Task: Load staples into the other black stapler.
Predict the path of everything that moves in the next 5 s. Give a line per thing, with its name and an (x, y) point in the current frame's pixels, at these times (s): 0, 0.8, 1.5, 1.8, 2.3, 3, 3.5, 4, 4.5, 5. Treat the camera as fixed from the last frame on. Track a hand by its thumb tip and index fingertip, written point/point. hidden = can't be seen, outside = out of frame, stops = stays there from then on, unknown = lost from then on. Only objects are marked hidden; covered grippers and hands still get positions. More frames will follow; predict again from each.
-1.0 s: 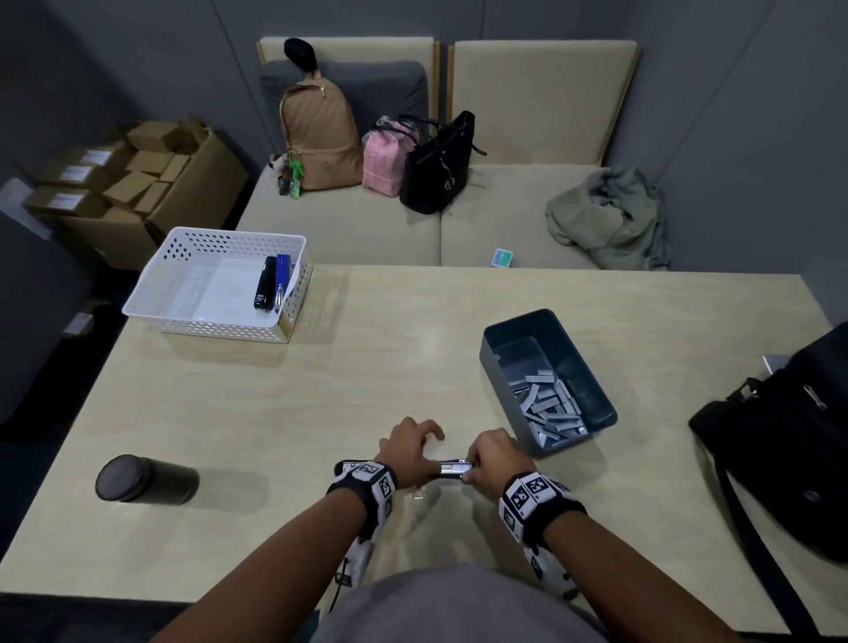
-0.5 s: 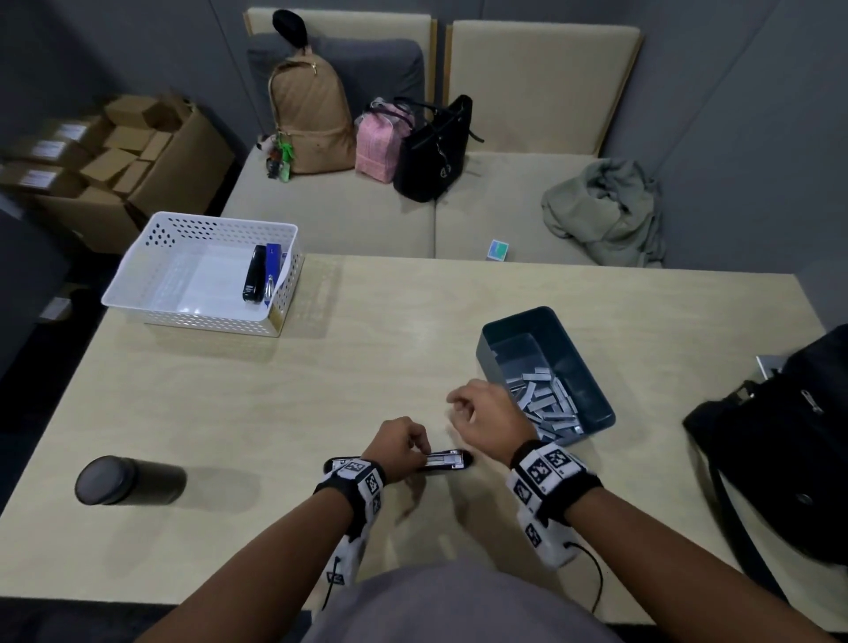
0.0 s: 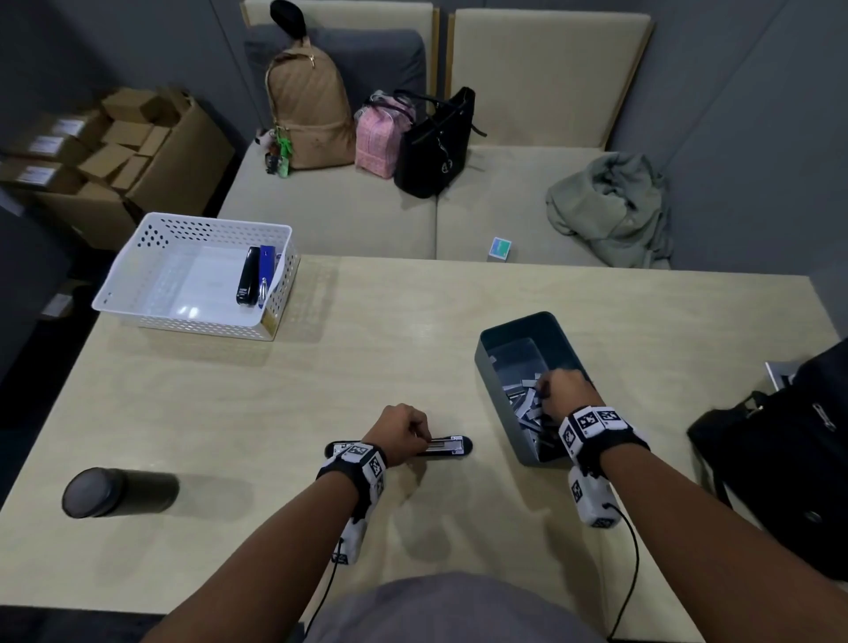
silver staple strip: hidden hidden (499, 361) (442, 403) hidden hidden hidden hidden hidden hidden
silver staple strip: hidden hidden hidden hidden hidden hidden hidden (471, 372) (440, 441) (436, 445)
left hand: (418, 443)/(425, 442) (420, 443)/(427, 443) (416, 443)/(426, 445) (416, 443)/(426, 443) (413, 444)/(428, 448) (420, 447)/(430, 447) (419, 448)/(431, 450) (416, 448)/(431, 450) (417, 443)/(428, 442) (429, 444)/(421, 423)
right hand: (547, 401)/(539, 400) (528, 420)/(532, 407) (508, 364)/(491, 348) (438, 411)/(431, 398) (546, 412)/(540, 414) (529, 385)/(513, 383) (523, 384)/(520, 386) (464, 378)/(461, 375) (445, 439)/(442, 430) (438, 447)/(422, 436)

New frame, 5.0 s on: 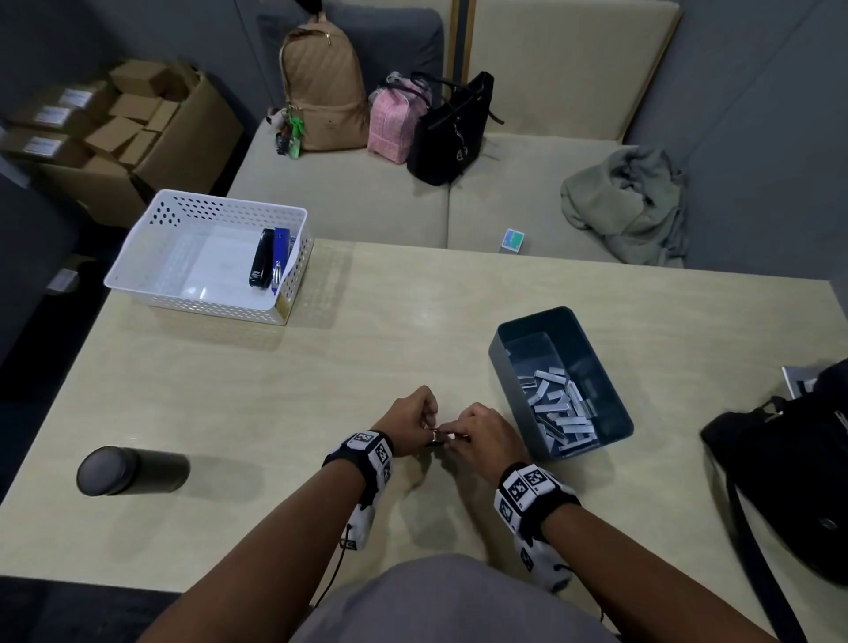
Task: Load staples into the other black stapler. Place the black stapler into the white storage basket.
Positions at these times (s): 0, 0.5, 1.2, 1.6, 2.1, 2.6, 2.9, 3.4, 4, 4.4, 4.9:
black stapler: (435, 441) (436, 445) (440, 441) (441, 440) (440, 441) (414, 442) (416, 429) (458, 439) (282, 270) (211, 229) (238, 228)
left hand: (441, 436)/(434, 414) (441, 436)/(437, 433) (443, 436)/(435, 435) (432, 435)/(435, 435) (430, 437)/(435, 436) (368, 471)/(369, 433) (374, 420)/(378, 406) (447, 448)/(448, 414) (286, 295)/(278, 263) (222, 255)/(210, 250) (249, 237)/(244, 254)
right hand: (450, 439)/(435, 427) (451, 445)/(442, 438) (455, 450)/(445, 436) (468, 453)/(459, 448) (470, 447)/(461, 448) (473, 445)/(458, 417) (470, 444)/(458, 414) (496, 454)/(473, 405) (380, 372)/(375, 330) (295, 327)/(293, 290) (328, 325)/(324, 296)

